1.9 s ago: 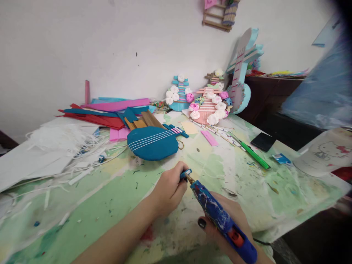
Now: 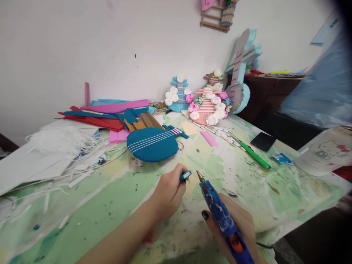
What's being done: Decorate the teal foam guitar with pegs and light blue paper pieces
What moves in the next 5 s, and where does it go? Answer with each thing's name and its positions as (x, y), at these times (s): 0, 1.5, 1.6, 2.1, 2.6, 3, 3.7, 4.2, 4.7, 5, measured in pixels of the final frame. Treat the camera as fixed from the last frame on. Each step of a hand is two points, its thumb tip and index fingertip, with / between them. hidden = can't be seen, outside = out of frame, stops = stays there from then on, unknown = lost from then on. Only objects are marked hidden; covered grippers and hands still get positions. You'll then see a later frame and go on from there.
blue hot glue gun: (224, 220) (211, 195) (212, 196) (224, 214) (219, 219) (224, 215) (222, 216) (228, 216) (219, 217) (221, 218)
small teal foam peg: (185, 176) (187, 184) (186, 182) (182, 172) (182, 172) (182, 172) (183, 173) (181, 174) (181, 179) (181, 178)
left hand: (183, 181)/(186, 182) (207, 203)/(190, 187) (207, 204)/(187, 185) (185, 178)/(185, 176) (182, 182)/(184, 177) (184, 181)/(185, 178) (185, 182)/(184, 182) (185, 186)/(183, 185) (187, 199)/(183, 191) (184, 200)/(183, 190)
right hand: (207, 213)/(214, 223) (209, 202)/(206, 201) (207, 201)/(206, 202) (204, 213)/(214, 222) (198, 215)/(209, 225) (202, 220)/(213, 228) (199, 220)/(207, 226) (205, 214)/(213, 223) (204, 214)/(206, 220) (207, 214)/(208, 216)

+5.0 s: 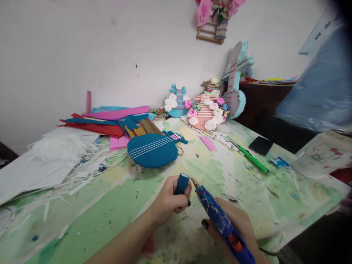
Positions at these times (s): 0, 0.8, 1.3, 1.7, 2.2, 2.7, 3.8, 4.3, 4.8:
blue hot glue gun: (222, 224) (284, 186) (288, 192) (288, 192) (288, 192) (288, 192) hidden hidden hidden
small teal foam peg: (182, 184) (184, 175) (185, 176) (192, 151) (200, 143) (202, 146) (202, 128) (186, 114) (177, 115)
teal foam guitar: (154, 149) (154, 149) (154, 149) (154, 149) (156, 150) (175, 158) (169, 162) (162, 163) (161, 161)
left hand: (185, 206)/(185, 196) (195, 178)/(192, 186) (197, 180)/(194, 189) (188, 176)/(184, 179) (139, 153)/(125, 148) (168, 181)/(147, 171) (159, 113)/(152, 113) (145, 112)/(140, 117) (142, 114)/(136, 113)
right hand: (208, 220)/(209, 222) (280, 192)/(290, 201) (199, 185)/(193, 171) (194, 147)/(191, 154) (199, 143)/(199, 145) (203, 148)/(197, 146) (203, 129)/(196, 127) (185, 119)/(186, 117) (177, 115)/(177, 114)

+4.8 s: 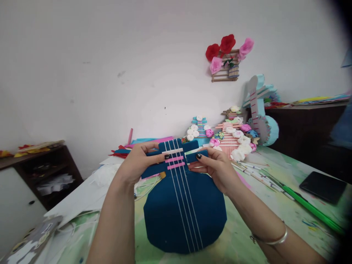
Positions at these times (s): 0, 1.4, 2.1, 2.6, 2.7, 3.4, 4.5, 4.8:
right hand: (197, 156)/(196, 154) (195, 157)/(196, 156) (197, 158)/(197, 158) (197, 159)/(197, 158) (197, 159)/(196, 158) (191, 162)/(194, 155) (190, 159)/(195, 155) (193, 158)/(197, 154)

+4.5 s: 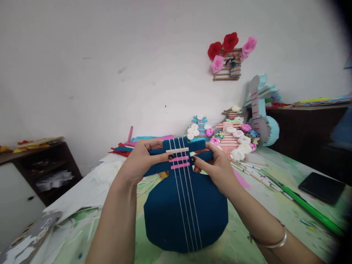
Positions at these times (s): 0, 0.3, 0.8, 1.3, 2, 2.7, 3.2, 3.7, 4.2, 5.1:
right hand: (191, 158)/(196, 153) (194, 156)/(198, 152) (194, 163)/(198, 152) (193, 168)/(199, 152) (199, 169)/(195, 153) (199, 159)/(198, 155) (200, 160)/(199, 156) (200, 160)/(199, 157) (206, 154)/(202, 149) (215, 165)/(232, 190)

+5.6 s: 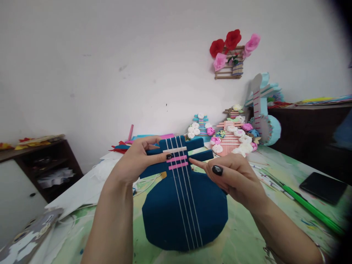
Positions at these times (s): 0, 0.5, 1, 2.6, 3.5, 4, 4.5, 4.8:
small teal foam peg: (201, 156) (201, 157) (199, 156) (215, 169) (205, 160) (210, 161) stops
left hand: (173, 153)/(170, 148) (172, 155)/(169, 145) (173, 153)/(169, 148) (177, 163)/(179, 149) (173, 157)/(174, 147) (176, 158)/(175, 150) stops
right hand: (212, 165)/(235, 189) (211, 165)/(234, 188) (212, 165)/(234, 190) (217, 157)/(214, 161) (230, 141)/(229, 133) (197, 166)/(195, 159) (196, 167)/(194, 160) (198, 162)/(194, 157)

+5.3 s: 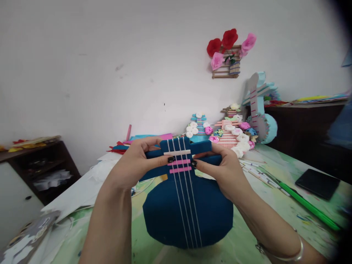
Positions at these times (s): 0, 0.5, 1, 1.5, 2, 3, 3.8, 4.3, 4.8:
small teal foam peg: (206, 161) (206, 161) (206, 162) (207, 156) (209, 156) (209, 156) (209, 155) (212, 158) (213, 159)
teal foam guitar: (186, 202) (186, 202) (187, 203) (189, 198) (190, 198) (191, 198) (191, 197) (193, 199) (194, 200)
left hand: (175, 157)/(174, 150) (174, 157)/(174, 149) (174, 157)/(173, 148) (170, 164)/(169, 146) (176, 163)/(175, 149) (177, 163)/(178, 148) (177, 162)/(174, 142) (176, 147)/(176, 146) (177, 139)/(179, 145)
right hand: (194, 163)/(193, 155) (195, 167)/(192, 152) (195, 172)/(192, 157) (197, 163)/(197, 150) (201, 164)/(199, 150) (199, 166)/(197, 151) (199, 163)/(197, 151) (208, 140)/(203, 143) (212, 139)/(206, 146)

